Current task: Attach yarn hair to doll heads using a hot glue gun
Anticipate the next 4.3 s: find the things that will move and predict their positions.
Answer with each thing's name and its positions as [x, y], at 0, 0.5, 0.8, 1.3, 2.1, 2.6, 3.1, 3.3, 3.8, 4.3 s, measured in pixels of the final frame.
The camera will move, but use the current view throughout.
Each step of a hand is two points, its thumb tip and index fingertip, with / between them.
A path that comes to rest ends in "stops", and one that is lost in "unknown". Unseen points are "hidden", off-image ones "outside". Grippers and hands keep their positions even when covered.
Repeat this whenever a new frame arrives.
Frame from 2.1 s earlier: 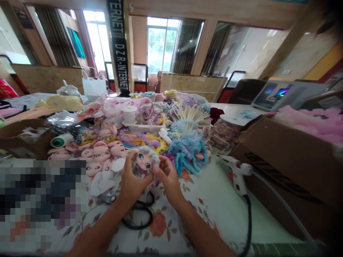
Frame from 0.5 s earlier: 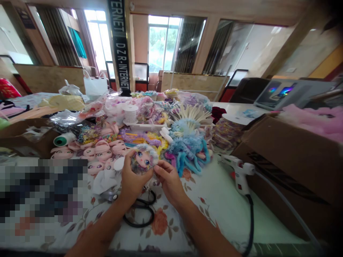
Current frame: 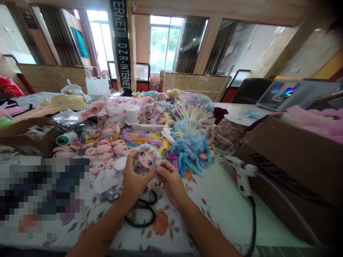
doll head with pastel yarn hair: [146, 159] [153, 158] [152, 160] [152, 161] [152, 162] [152, 162] [151, 160] [153, 160] stops
left hand: [152, 166]/[139, 152] [146, 160]/[143, 153] [142, 156]/[141, 155] stops
right hand: [157, 166]/[158, 165] [164, 161]/[165, 159] [162, 161]/[162, 160] [162, 162]/[161, 161] [162, 163]/[162, 163] [161, 163]/[162, 163] [162, 160]/[162, 159] [164, 160]/[165, 160] [158, 162]/[162, 159] [159, 161]/[164, 159]

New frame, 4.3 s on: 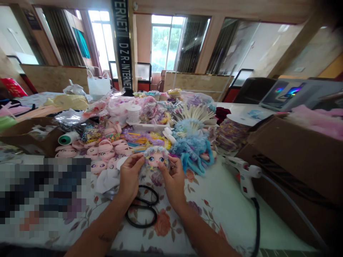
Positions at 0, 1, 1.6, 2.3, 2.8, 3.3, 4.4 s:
doll head with pastel yarn hair: [156, 160] [157, 162] [166, 162] [163, 161] [164, 162] [166, 164] [163, 165]
left hand: [145, 157]/[142, 155] [148, 159]/[146, 161] [156, 159]/[152, 162] [155, 160]/[151, 162] [156, 163]/[151, 165] [157, 163]/[152, 165] [152, 158]/[152, 158]
right hand: [161, 162]/[166, 159] [162, 164]/[165, 160] [171, 165]/[174, 158] [168, 163]/[171, 159] [169, 166]/[172, 163] [170, 167]/[173, 163] [164, 166]/[168, 153]

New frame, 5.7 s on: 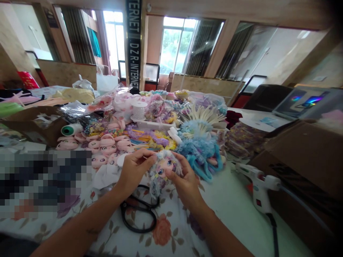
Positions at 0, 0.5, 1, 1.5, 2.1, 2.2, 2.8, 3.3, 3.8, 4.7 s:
doll head with pastel yarn hair: [166, 166] [167, 166] [169, 164] [170, 164] [174, 170] [175, 172] [176, 177] [167, 168] stops
white hot glue gun: [260, 186] [260, 186] [260, 186] [260, 186] [260, 186] [260, 186] [260, 186] [260, 183] [242, 213] [196, 207]
left hand: [155, 156]/[157, 157] [158, 162]/[167, 155] [158, 160]/[165, 150] [158, 162]/[164, 151] [168, 175]/[168, 156] [172, 181]/[170, 158] [173, 182]/[175, 165] [166, 172]/[171, 159] [162, 168]/[168, 154] [162, 171]/[171, 159]
right hand: [166, 167]/[171, 153] [166, 167]/[172, 152] [169, 166]/[175, 152] [170, 165]/[177, 152] [173, 173]/[183, 156] [174, 176]/[184, 157] [194, 186]/[202, 169] [248, 192]/[254, 196] [218, 213]/[212, 215] [180, 211]/[180, 231]

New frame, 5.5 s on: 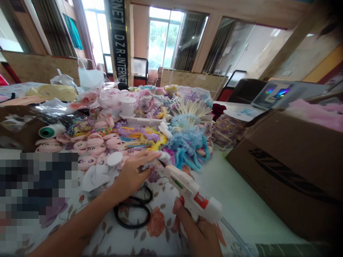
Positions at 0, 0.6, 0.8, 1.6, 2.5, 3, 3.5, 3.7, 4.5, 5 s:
doll head with pastel yarn hair: [156, 163] [157, 164] [157, 163] [151, 155] [159, 162] [161, 161] [165, 163] [162, 162] [165, 165] [162, 165]
white hot glue gun: [193, 195] [196, 195] [195, 195] [255, 195] [246, 168] stops
left hand: [154, 166]/[161, 153] [153, 166]/[161, 154] [154, 166]/[161, 154] [150, 156]/[144, 141] [156, 164]/[153, 147] [157, 166]/[155, 145] [156, 164]/[157, 151] [155, 162]/[155, 145] [153, 165]/[163, 156] [151, 162]/[159, 156]
right hand: [176, 199]/[177, 219] [177, 199]/[180, 224] [178, 199]/[180, 220] [229, 193]/[223, 195] [212, 180]/[212, 173] [161, 167]/[161, 156] [163, 168]/[162, 158] [161, 167]/[162, 159] [158, 169]/[161, 164] [156, 169]/[160, 162]

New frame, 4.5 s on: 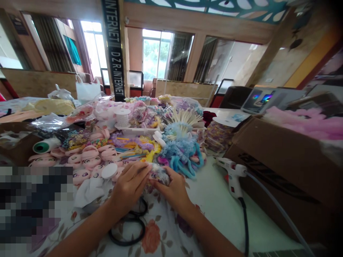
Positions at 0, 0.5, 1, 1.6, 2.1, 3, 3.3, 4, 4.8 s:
doll head with pastel yarn hair: [158, 175] [155, 175] [152, 173] [155, 169] [153, 169] [154, 169] [160, 168] [159, 174] [160, 172]
left hand: [146, 175]/[154, 166] [143, 172]/[151, 166] [142, 168]/[148, 163] [143, 167]/[146, 163] [143, 167]/[145, 162] [143, 167]/[141, 165] [136, 159]/[140, 151] [145, 169]/[149, 159] [138, 162]/[142, 156]
right hand: [151, 178]/[155, 174] [149, 179]/[154, 172] [151, 175]/[154, 169] [155, 170]/[156, 166] [154, 172]/[156, 166] [154, 173]/[156, 164] [167, 175]/[169, 168] [170, 181]/[167, 172] [170, 180]/[169, 172]

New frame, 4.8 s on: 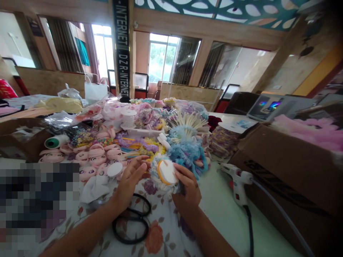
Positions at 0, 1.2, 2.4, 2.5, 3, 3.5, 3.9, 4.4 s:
doll head with pastel yarn hair: [166, 173] [157, 171] [153, 165] [152, 165] [146, 159] [140, 156] [140, 157] [142, 159]
white hot glue gun: [238, 180] [238, 180] [238, 180] [238, 180] [238, 180] [238, 179] [204, 203] [177, 198]
left hand: [145, 162]/[148, 157] [155, 172]/[154, 160] [153, 172]/[151, 164] [155, 175]/[150, 164] [149, 172]/[143, 159] [147, 168]/[141, 155] [147, 168]/[141, 156] [148, 170]/[144, 157]
right hand: [175, 182]/[174, 174] [169, 168]/[170, 168] [161, 185]/[153, 180] [161, 187]/[153, 183] [192, 177]/[191, 170] [229, 183]/[237, 195] [190, 205]/[183, 205] [162, 205]/[162, 218]

